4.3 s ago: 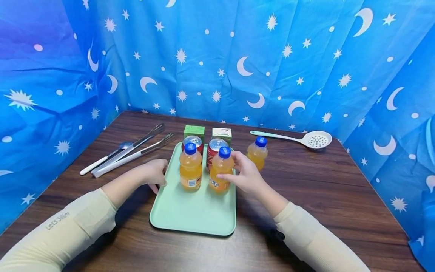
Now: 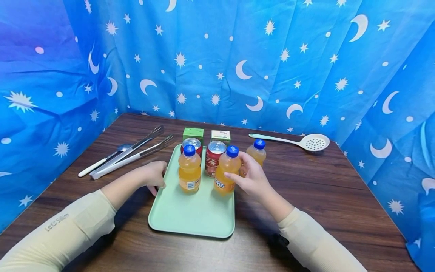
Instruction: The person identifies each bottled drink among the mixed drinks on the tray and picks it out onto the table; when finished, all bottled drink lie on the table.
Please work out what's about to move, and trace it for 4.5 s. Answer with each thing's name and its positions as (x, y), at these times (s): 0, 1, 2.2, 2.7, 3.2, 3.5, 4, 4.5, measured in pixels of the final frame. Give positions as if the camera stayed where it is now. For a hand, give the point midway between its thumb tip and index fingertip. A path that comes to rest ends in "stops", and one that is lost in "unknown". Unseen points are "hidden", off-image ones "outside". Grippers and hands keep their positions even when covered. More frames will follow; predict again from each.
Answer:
orange soda bottle with blue cap: (228, 172) (233, 173) (238, 175) (240, 176) (243, 175) (244, 176) (247, 176) (252, 175)
right hand: (231, 164) (236, 165) (241, 167) (244, 167) (247, 167) (248, 167) (252, 166) (257, 166)

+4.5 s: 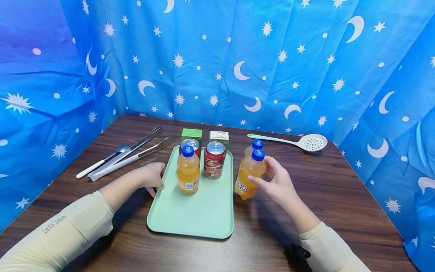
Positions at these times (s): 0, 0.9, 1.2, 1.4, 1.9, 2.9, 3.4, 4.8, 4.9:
orange soda bottle with blue cap: (251, 175) (254, 176) (254, 176) (256, 177) (258, 177) (263, 177) (266, 176) (274, 175) (274, 175)
right hand: (255, 167) (258, 168) (259, 168) (261, 169) (264, 169) (269, 168) (272, 168) (278, 167) (279, 166)

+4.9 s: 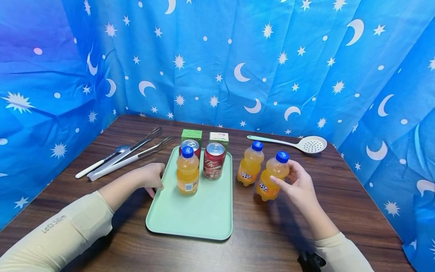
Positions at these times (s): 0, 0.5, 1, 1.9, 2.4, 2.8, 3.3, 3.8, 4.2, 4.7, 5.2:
right hand: (278, 168) (281, 167) (283, 165) (284, 164) stops

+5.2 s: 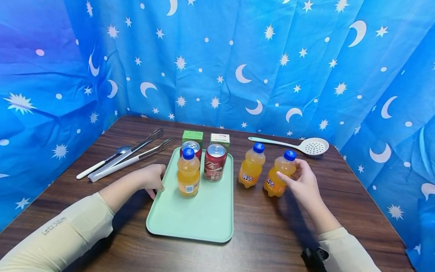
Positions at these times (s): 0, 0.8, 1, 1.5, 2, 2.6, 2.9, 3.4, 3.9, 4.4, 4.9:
right hand: (288, 165) (286, 165) (286, 166) (287, 167) (287, 167) (288, 167) (288, 166) (293, 163) (295, 160) (299, 161) (302, 161)

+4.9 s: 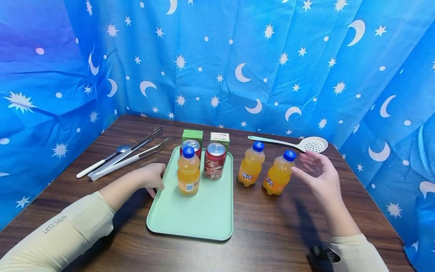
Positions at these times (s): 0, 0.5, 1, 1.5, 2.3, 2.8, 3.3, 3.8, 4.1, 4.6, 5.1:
right hand: (302, 159) (302, 159) (302, 159) (300, 158) (300, 157) (297, 158) (291, 158) (286, 157) (285, 156) (280, 154) (277, 153)

